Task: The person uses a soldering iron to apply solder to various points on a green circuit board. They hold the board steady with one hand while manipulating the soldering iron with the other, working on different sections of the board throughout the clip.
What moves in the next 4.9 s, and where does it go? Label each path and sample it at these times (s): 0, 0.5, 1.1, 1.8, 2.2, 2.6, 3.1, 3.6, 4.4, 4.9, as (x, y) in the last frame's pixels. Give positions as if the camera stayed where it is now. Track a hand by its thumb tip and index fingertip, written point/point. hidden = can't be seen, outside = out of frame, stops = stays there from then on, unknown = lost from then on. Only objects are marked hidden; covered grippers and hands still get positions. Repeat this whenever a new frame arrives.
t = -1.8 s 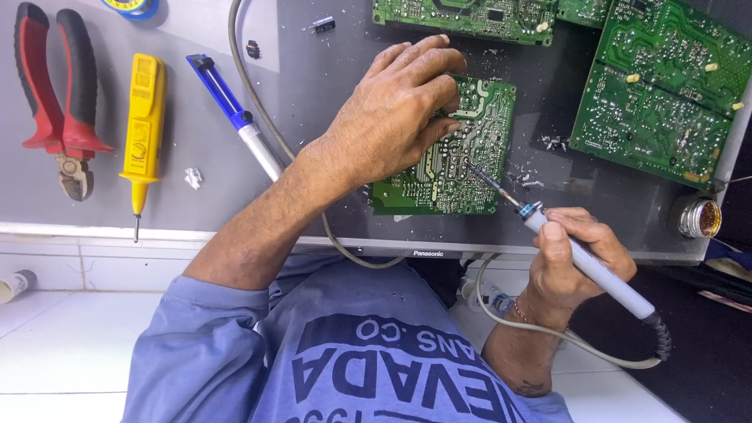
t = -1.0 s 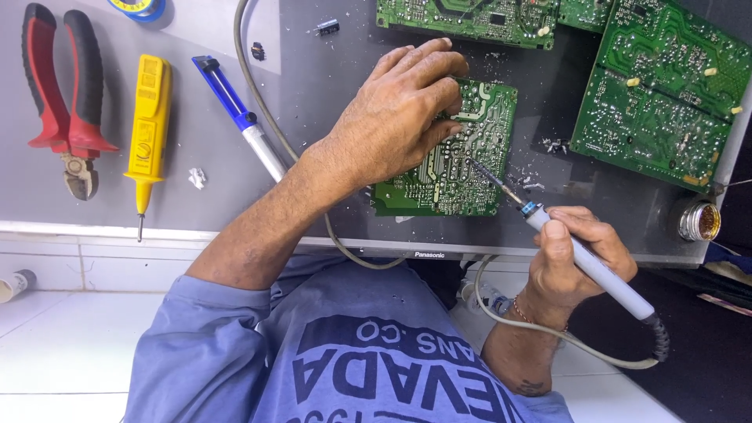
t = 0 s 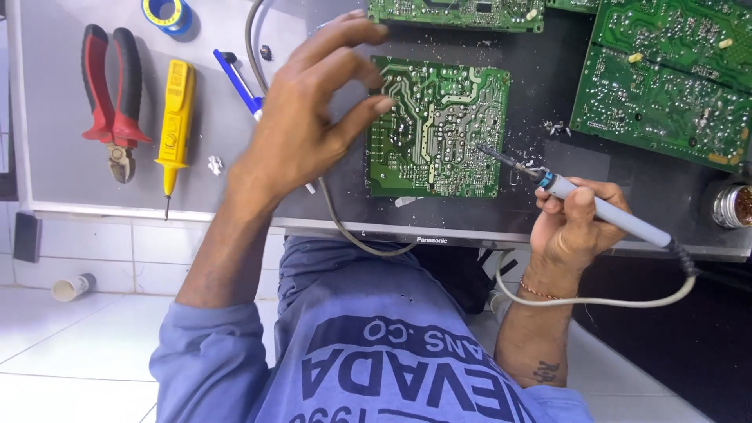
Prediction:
grey-handled soldering iron: (580, 197) (580, 190) (586, 203) (594, 210) (592, 211) (593, 210) (597, 209) (632, 219) (654, 228) (656, 225)
left hand: (395, 100)/(377, 93) (264, 130)/(253, 125) (377, 332)/(392, 319) (233, 167)/(199, 138) (241, 165)/(197, 138) (236, 157)/(218, 136) (340, 129)/(322, 115) (485, 152)/(478, 141) (521, 129)/(518, 129) (535, 122)/(530, 128)
right hand: (583, 191)/(578, 189) (584, 177)/(584, 186) (588, 193)/(585, 195) (596, 203)/(596, 201) (592, 205)/(591, 202) (595, 203)/(595, 200) (594, 203)/(595, 205) (639, 212)/(635, 214) (664, 221)/(652, 228) (668, 221)/(656, 227)

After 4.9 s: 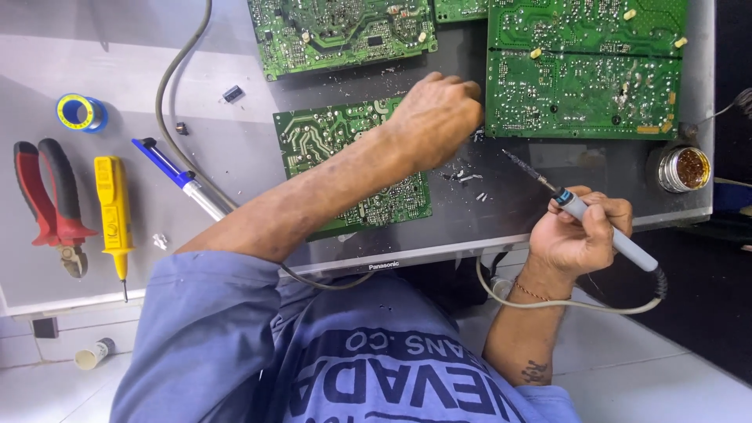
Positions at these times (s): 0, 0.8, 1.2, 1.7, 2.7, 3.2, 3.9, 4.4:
grey-handled soldering iron: (585, 214) (576, 211) (553, 204) (551, 200) (546, 202) stops
left hand: (454, 133)/(451, 139) (285, 101)/(270, 71) (261, 122)/(259, 95) (253, 115)/(258, 95) (244, 119)/(225, 109) (237, 129)/(229, 123) (233, 123)/(233, 115) (241, 124)/(237, 114)
right hand: (594, 208)/(587, 215) (579, 206)/(576, 211) (553, 197)/(555, 204) (551, 196)/(551, 206) (545, 196)/(546, 197) stops

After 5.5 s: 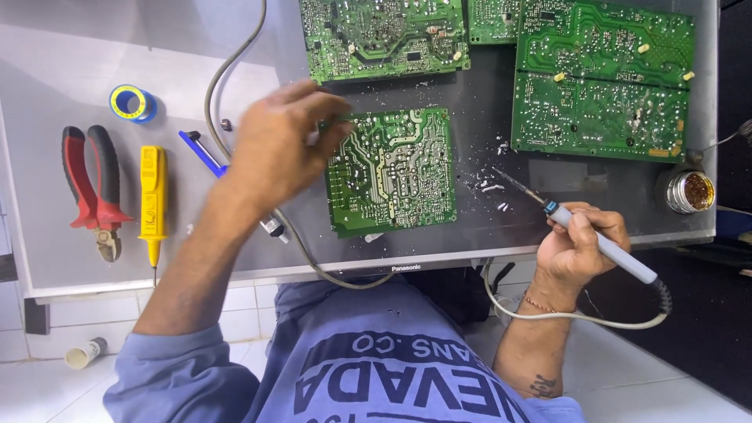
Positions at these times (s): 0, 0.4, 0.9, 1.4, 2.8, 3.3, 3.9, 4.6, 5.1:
grey-handled soldering iron: (579, 228) (590, 233) (598, 234) (598, 233) (601, 233) stops
left hand: (350, 125)/(351, 112) (461, 165)/(470, 151) (485, 186)/(484, 180) (476, 191)/(483, 185) (479, 171)/(476, 171) (483, 175)/(483, 175) (479, 171)/(488, 170) (476, 181)/(484, 177) (483, 173)/(484, 177)
right hand: (575, 218)/(576, 221) (594, 225)/(593, 228) (603, 227)/(598, 232) (603, 226)/(599, 229) (609, 230)/(605, 233) (605, 231)/(602, 236) (620, 236)/(612, 239) (613, 235)/(609, 239) (612, 232)/(608, 233)

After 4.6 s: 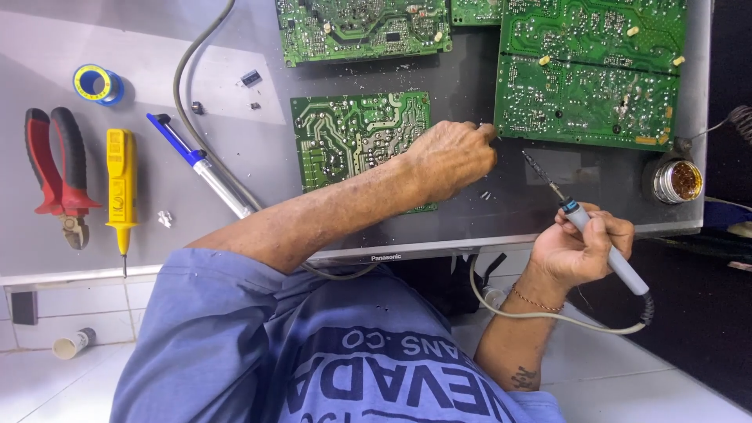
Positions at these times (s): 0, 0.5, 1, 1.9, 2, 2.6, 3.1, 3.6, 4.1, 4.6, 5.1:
grey-handled soldering iron: (587, 226) (587, 226) (587, 226) (585, 227) (585, 227) (583, 227) (516, 205) (503, 190) (513, 195) (522, 195) (511, 200)
left hand: (459, 169)/(467, 165) (467, 161)/(467, 165) (468, 158)/(466, 160) (467, 160)/(469, 164) (471, 168)/(475, 164) (413, 91)/(420, 100) (370, 116)/(370, 123) (383, 134)/(381, 142) (390, 152)/(383, 150) (394, 159)/(388, 151) (374, 168)/(389, 157)
right hand: (595, 224)/(591, 229) (594, 222)/(590, 223) (593, 222)/(590, 223) (592, 223)/(586, 227) (592, 223)/(587, 225) (593, 224)/(589, 227) (516, 196)/(517, 205) (502, 184)/(506, 187) (514, 188)/(518, 190) (523, 189)/(529, 192) (512, 193)/(516, 196)

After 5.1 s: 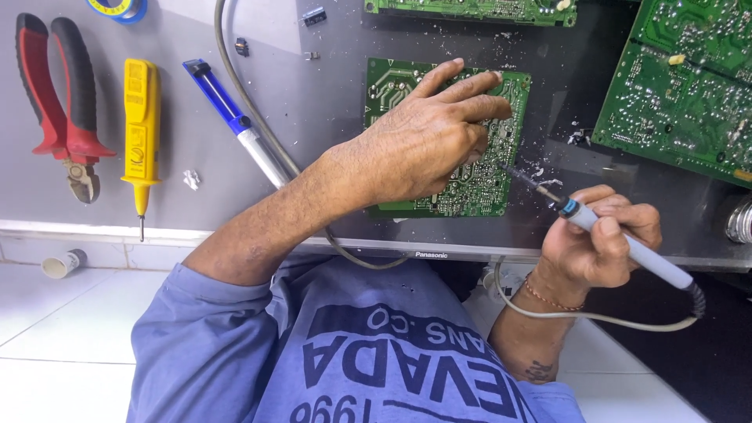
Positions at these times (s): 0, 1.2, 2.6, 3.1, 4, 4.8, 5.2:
grey-handled soldering iron: (600, 228) (577, 224) (576, 224) (576, 224) (574, 227) (573, 245) (573, 242)
left hand: (448, 162)/(469, 153) (457, 137)/(471, 142) (468, 138)/(475, 144) (471, 141)/(473, 143) (470, 113)/(482, 95) (446, 114)/(477, 88) (445, 114)/(478, 86)
right hand: (606, 222)/(605, 224) (579, 218)/(584, 218) (578, 217)/(582, 215) (577, 218)/(582, 216) (573, 217)/(579, 219) (561, 228)/(572, 231) (560, 226)/(572, 229)

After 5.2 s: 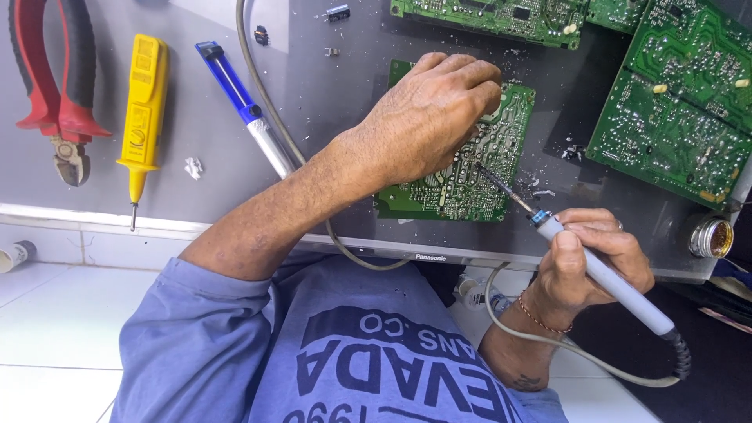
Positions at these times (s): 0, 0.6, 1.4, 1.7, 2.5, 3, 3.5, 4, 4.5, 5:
grey-handled soldering iron: (576, 248) (577, 248) (593, 236) (592, 228) (581, 225) stops
left hand: (459, 120)/(494, 96) (458, 123)/(492, 97) (466, 125)/(493, 97) (468, 144)/(485, 115) stops
right hand: (565, 232)/(575, 235) (568, 232)/(579, 237) (591, 225)/(594, 227) (593, 221)/(598, 229) (581, 218)/(583, 217) stops

